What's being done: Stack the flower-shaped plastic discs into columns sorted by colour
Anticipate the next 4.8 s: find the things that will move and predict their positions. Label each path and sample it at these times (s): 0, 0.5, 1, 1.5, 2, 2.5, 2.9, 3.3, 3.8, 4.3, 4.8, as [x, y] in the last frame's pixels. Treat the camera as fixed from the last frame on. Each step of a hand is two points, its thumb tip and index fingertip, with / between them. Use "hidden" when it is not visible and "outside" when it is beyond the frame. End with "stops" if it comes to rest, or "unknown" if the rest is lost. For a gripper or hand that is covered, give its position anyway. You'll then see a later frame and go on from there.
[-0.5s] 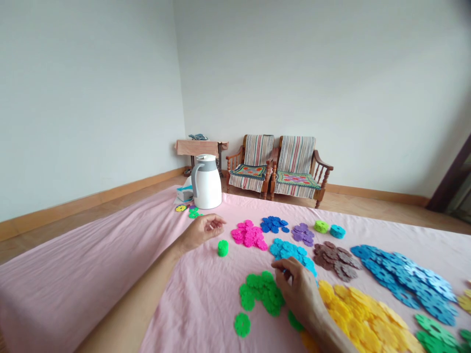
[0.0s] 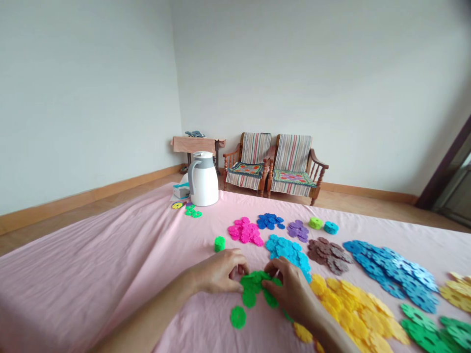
left hand: [243, 294]/[250, 281] [253, 286]/[258, 289] [258, 270]/[258, 269] [239, 269]/[236, 273] [241, 283]/[242, 272] [244, 283]/[249, 270] [246, 283]/[249, 276] [246, 284]/[251, 271] [245, 284]/[251, 270] [244, 284]/[249, 272] [244, 285]/[249, 276]
right hand: [267, 281]/[266, 278] [269, 270]/[271, 286] [264, 275]/[264, 288] [266, 272]/[261, 269] [259, 272]/[255, 283] [259, 269]/[252, 271] [264, 282]/[257, 279] [265, 267]/[261, 270] [267, 274]/[258, 266] [266, 283]/[259, 278] [266, 278]/[261, 284]

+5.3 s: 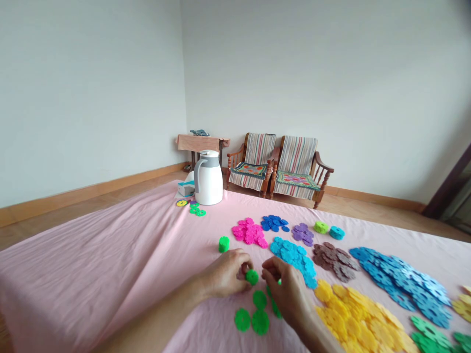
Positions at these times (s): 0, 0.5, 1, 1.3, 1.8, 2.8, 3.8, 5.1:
right hand: [267, 273]/[262, 276] [270, 309]/[260, 301] [267, 275]/[265, 276] [262, 273]/[259, 276] [270, 277]/[262, 281] [284, 283]/[278, 277] [274, 284]/[272, 282] [280, 294]/[277, 287]

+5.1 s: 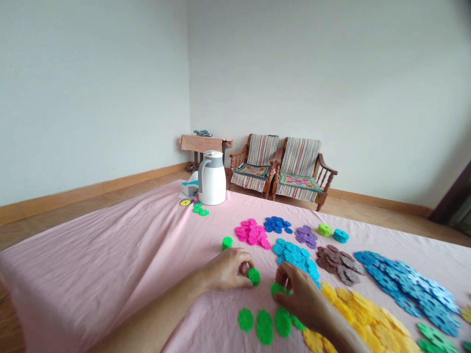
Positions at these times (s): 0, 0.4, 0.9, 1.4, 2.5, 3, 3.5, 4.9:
green flower disc: [283, 323] [283, 323] [283, 323] [283, 323] [283, 323] [284, 324] [282, 309] [271, 314]
right hand: [284, 295]/[280, 288] [264, 272]/[266, 274] [271, 269]/[270, 272] [297, 308]/[287, 299] [263, 269]/[264, 273] [298, 332]/[285, 315] [289, 308]/[284, 304] [281, 304]/[271, 298]

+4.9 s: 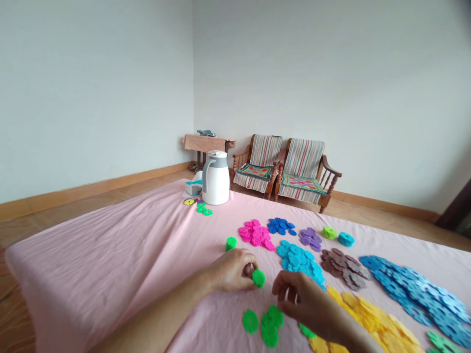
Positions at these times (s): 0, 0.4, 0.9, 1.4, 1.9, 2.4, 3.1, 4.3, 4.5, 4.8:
green flower disc: [275, 316] [277, 310] [260, 272] hidden hidden hidden hidden hidden hidden hidden
left hand: [252, 284]/[255, 279] [257, 292]/[257, 279] [258, 290]/[256, 280] [257, 290]/[258, 279] [256, 288]/[256, 279] [256, 287]/[255, 280] [258, 290]/[257, 278] stops
right hand: [286, 306]/[275, 300] [287, 310]/[282, 306] [264, 273]/[267, 275] [284, 271]/[284, 274] [312, 317]/[302, 309] [309, 319]/[299, 313] [272, 270]/[271, 272] [265, 270]/[267, 275] [268, 267]/[267, 271] [280, 279]/[271, 278]

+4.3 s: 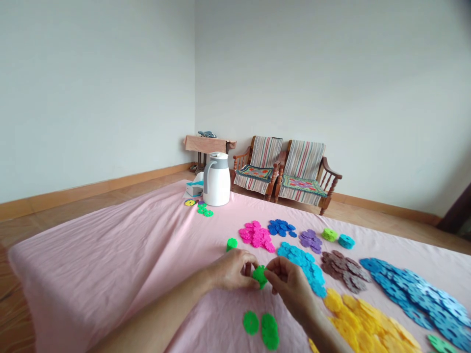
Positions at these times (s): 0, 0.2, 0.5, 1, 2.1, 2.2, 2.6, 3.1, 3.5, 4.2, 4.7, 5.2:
green flower disc: [251, 323] [251, 323] [251, 323] [251, 323] [251, 323] [251, 323] [251, 323] [251, 323] [251, 323] [251, 323] [254, 327] [261, 272]
green flower disc: [271, 337] [271, 337] [271, 337] [271, 337] [270, 331] [268, 291] [261, 271] hidden hidden hidden hidden hidden
green flower disc: [269, 325] [269, 325] [269, 325] [269, 325] [269, 325] [269, 325] [269, 325] [268, 327] [267, 274] hidden hidden hidden
right hand: [265, 272]/[267, 276] [268, 268]/[267, 273] [280, 280]/[271, 280] [278, 285]/[269, 286] [280, 323]/[274, 318] [272, 291]/[275, 292] [265, 268]/[270, 273] [288, 337]/[275, 324] [272, 276]/[276, 280] [268, 311]/[264, 312] [263, 327]/[258, 319] [264, 268]/[268, 274]

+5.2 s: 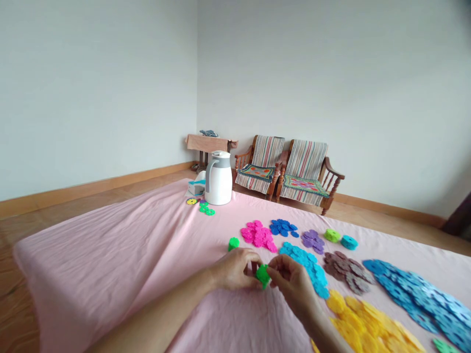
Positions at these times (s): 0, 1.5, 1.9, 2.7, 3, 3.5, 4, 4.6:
stack of green flower discs: [263, 277] [262, 277] [261, 277] [261, 277] [261, 275] [253, 277] [225, 262] [229, 259]
left hand: [263, 290]/[263, 275] [254, 288]/[249, 288] [252, 288]/[248, 289] [258, 292]/[271, 247] [259, 291]/[271, 245] [252, 289]/[269, 251] [221, 270]/[230, 232] [232, 263]/[238, 248]
right hand: [267, 268]/[270, 274] [281, 288]/[271, 291] [279, 288]/[272, 296] [284, 287]/[274, 288] stops

